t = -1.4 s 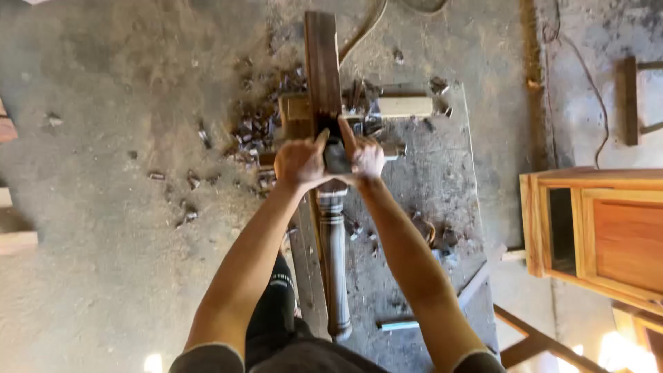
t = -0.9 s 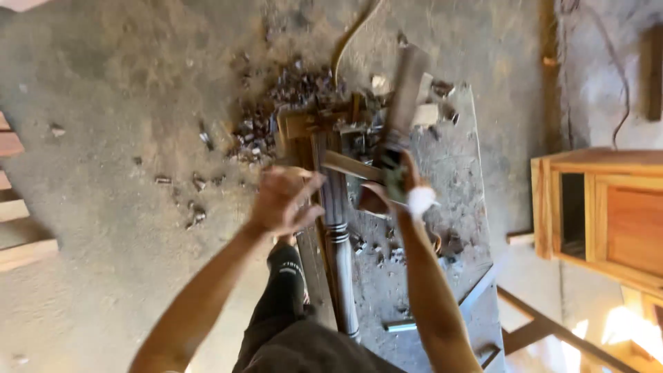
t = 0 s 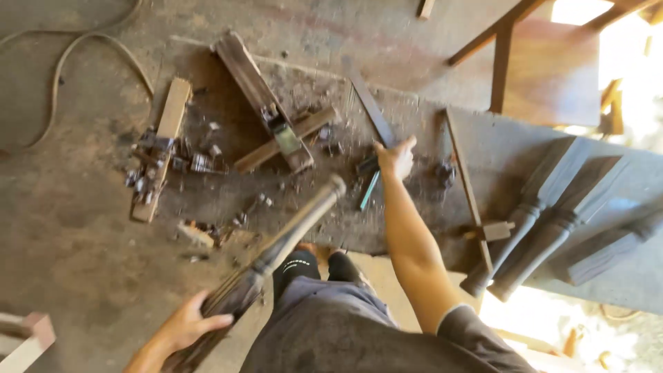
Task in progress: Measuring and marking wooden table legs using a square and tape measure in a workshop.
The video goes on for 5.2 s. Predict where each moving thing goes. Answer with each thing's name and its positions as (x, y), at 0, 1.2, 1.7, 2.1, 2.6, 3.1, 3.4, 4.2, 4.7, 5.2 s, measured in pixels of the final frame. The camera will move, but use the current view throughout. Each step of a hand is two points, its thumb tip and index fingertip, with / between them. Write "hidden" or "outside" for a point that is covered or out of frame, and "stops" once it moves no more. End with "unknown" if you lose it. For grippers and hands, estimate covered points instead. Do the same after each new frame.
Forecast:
turned wooden table leg: (259, 269) (394, 249) (411, 252) (406, 250) (437, 294) outside outside outside outside outside
metal try square with black handle: (375, 122) (394, 332) (402, 328) (398, 325) (495, 285) (357, 235) (368, 226) (375, 202) (376, 181) (384, 164)
left hand: (228, 320)/(221, 296) (333, 314)/(339, 287) (344, 309)/(355, 286) (340, 308)/(350, 285) (375, 333)/(357, 279) (418, 335)/(406, 271) (430, 326)/(424, 273) (433, 320)/(420, 261) (421, 342)/(406, 267) (417, 338)/(413, 285)
right hand: (375, 144)/(415, 138) (441, 347)/(431, 350) (443, 341)/(433, 345) (440, 336)/(432, 340) (497, 335)/(501, 325) (421, 280)/(426, 282) (436, 280)/(437, 275) (438, 251)/(437, 242) (429, 220)/(430, 209) (435, 206)/(436, 195)

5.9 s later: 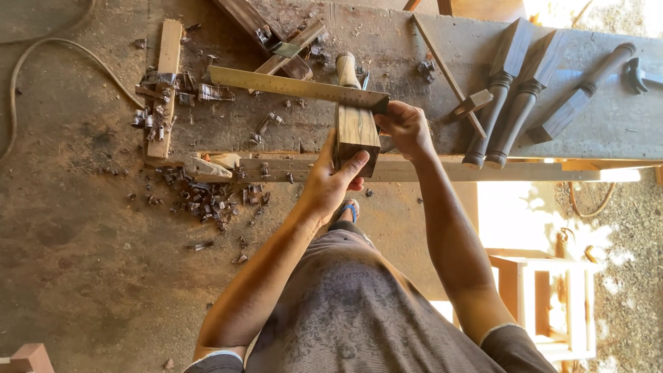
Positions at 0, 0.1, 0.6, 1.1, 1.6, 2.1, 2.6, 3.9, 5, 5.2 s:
turned wooden table leg: (353, 106) (352, 106) (351, 98) (346, 96) (349, 85) (364, 61) (369, 58) (325, 114) (343, 129) (343, 129)
metal try square with black handle: (313, 91) (310, 92) (303, 99) (297, 123) (401, 91) (436, 123) (428, 144) (444, 168) (570, 171) (584, 161)
left hand: (364, 153)/(355, 131) (364, 152)/(355, 131) (362, 147)/(350, 126) (358, 146)/(349, 132) (356, 147)/(355, 146) (357, 107)/(383, 111) (356, 84)/(389, 87) (298, 180)/(316, 180) (357, 160)/(347, 155) (404, 140)/(397, 130)
right hand: (376, 116)/(372, 108) (376, 119)/(373, 109) (379, 127)/(375, 118) (377, 152)/(374, 144) (426, 154)/(425, 150) (451, 183)/(450, 176) (443, 187)/(441, 183) (456, 202)/(453, 202) (549, 186)/(547, 185) (558, 186)/(559, 187)

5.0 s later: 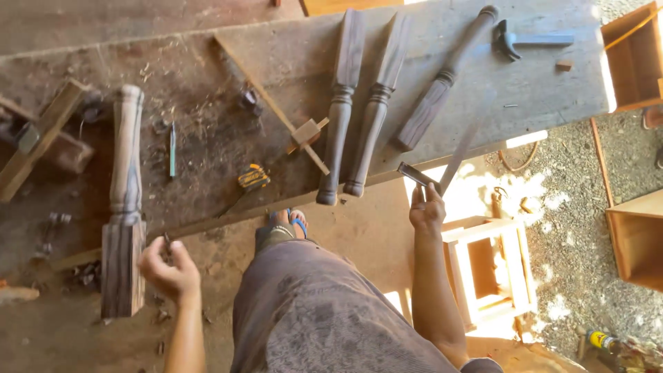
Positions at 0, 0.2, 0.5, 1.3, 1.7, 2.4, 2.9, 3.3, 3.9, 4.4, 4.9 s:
turned wooden table leg: (341, 102) (341, 102) (341, 102) (341, 102) (341, 102) (341, 102) (341, 102) (341, 102) (341, 102) (371, 90) (395, 86)
metal try square with black handle: (454, 164) (471, 145) (464, 138) (486, 98) stops
wooden marking gauge: (295, 130) (295, 130) (295, 130) (155, 189) outside (15, 259) (20, 278) (13, 283) stops
yellow and black tape measure: (253, 178) (253, 178) (253, 178) (253, 178) (253, 178) (391, 141) (445, 141) (443, 134) (446, 139) stops
left hand: (176, 243)/(162, 241) (228, 202)/(214, 194) (268, 205)/(248, 190) (185, 212)/(184, 216) (42, 270)/(7, 267) (68, 262)/(11, 272) (91, 256)/(47, 263) (58, 261)/(16, 263) (227, 198)/(208, 183) (261, 196)/(253, 186) (307, 197)/(297, 187)
right hand: (435, 184)/(434, 182) (450, 177)/(452, 176) (455, 170)/(446, 165) (434, 161)/(435, 164) (281, 195)/(269, 163) (384, 137)/(397, 134) (437, 136)/(454, 143) (438, 131)/(447, 137) (339, 138)/(376, 124) (347, 139)/(354, 138) (391, 150)/(363, 135)

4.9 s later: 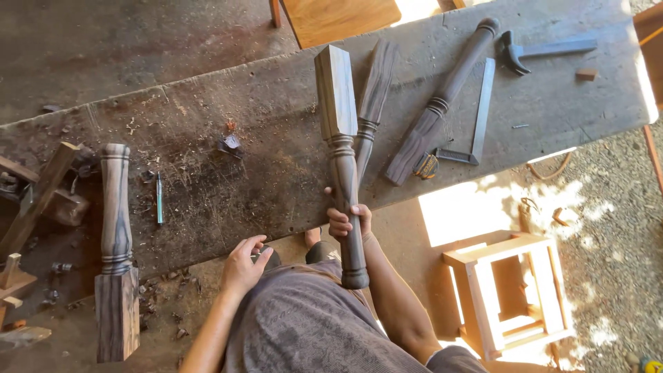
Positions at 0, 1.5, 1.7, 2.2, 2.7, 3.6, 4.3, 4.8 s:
turned wooden table leg: (116, 257) (116, 257) (116, 257) (116, 257) (116, 257) (117, 288) (115, 254) (118, 237)
turned wooden table leg: (342, 155) (176, 320) (171, 336) (149, 329) (154, 312) (229, 242) (223, 214) (223, 214)
teal pencil: (160, 199) (160, 199) (160, 199) (160, 199) (160, 199) (160, 199) (174, 187) (262, 218)
left hand: (271, 250)/(263, 237) outside outside outside outside (96, 328)/(67, 329) (98, 271)/(59, 259) (129, 247)/(96, 229)
right hand: (356, 207)/(328, 189) (238, 337)/(227, 325) (228, 357)/(218, 342) (207, 352)/(193, 332) (206, 326)/(188, 309) (249, 229)/(233, 222) (171, 192)/(167, 186) (246, 227)/(248, 212)

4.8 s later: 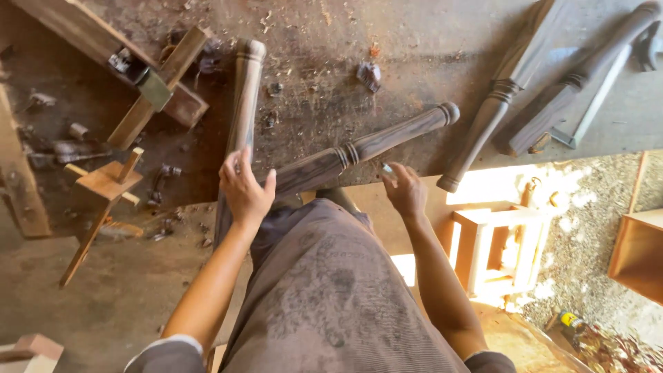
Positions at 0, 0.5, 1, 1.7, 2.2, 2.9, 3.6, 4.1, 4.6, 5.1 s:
turned wooden table leg: (238, 153) (241, 166) (234, 173) (238, 158) (325, 123) (330, 117) (330, 120) (334, 135) (338, 148) (348, 149)
turned wooden table leg: (354, 152) (356, 166) (363, 173) (357, 151) (357, 165) (352, 174) (347, 168) (344, 169) (341, 170) (347, 170)
teal pencil: (387, 169) (369, 157) (380, 165) (389, 173) (372, 160) (370, 180) (371, 162) (339, 128) (361, 152) (455, 159)
left hand: (272, 172)/(246, 146) (270, 179)/(254, 155) (246, 192)/(206, 173) (241, 183)/(215, 161) (306, 155)/(300, 117) (288, 114)/(290, 91) (244, 172)/(246, 130) (268, 201)/(242, 143) (263, 189)/(226, 135) (272, 190)/(235, 160)
right hand: (383, 177)/(390, 163) (382, 161)/(381, 146) (390, 172)/(385, 145) (386, 175)/(390, 161) (377, 168)/(375, 145) (373, 181)/(374, 156) (362, 178)/(366, 149) (361, 134)/(346, 109) (364, 187)/(368, 126) (426, 170)/(444, 160)

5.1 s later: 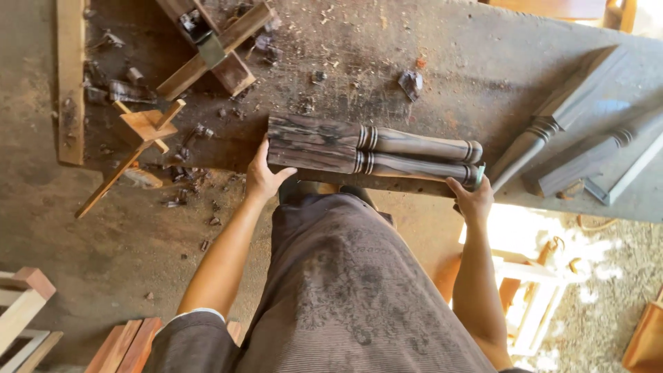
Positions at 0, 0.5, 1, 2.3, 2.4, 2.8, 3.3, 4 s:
turned wooden table leg: (371, 164) (372, 164) (370, 162) (364, 166) (368, 166) (370, 164) (342, 172) (345, 173)
teal pencil: (480, 174) (481, 174) (477, 171) (489, 174) (485, 172) (482, 171) (466, 179) (464, 183)
left hand: (296, 169)/(269, 134) (295, 169)/(271, 139) (292, 168)/(267, 137) (288, 156)/(276, 146) (292, 152)/(278, 141) (299, 153)/(268, 132) (261, 159)/(231, 144) (258, 154)/(241, 139)
right hand: (448, 180)/(468, 174) (449, 179)/(464, 173) (449, 178)/(465, 173) (468, 178)/(476, 172) (462, 180)/(469, 169) (460, 181)/(462, 174) (442, 183)/(449, 176) (445, 189)/(460, 181)

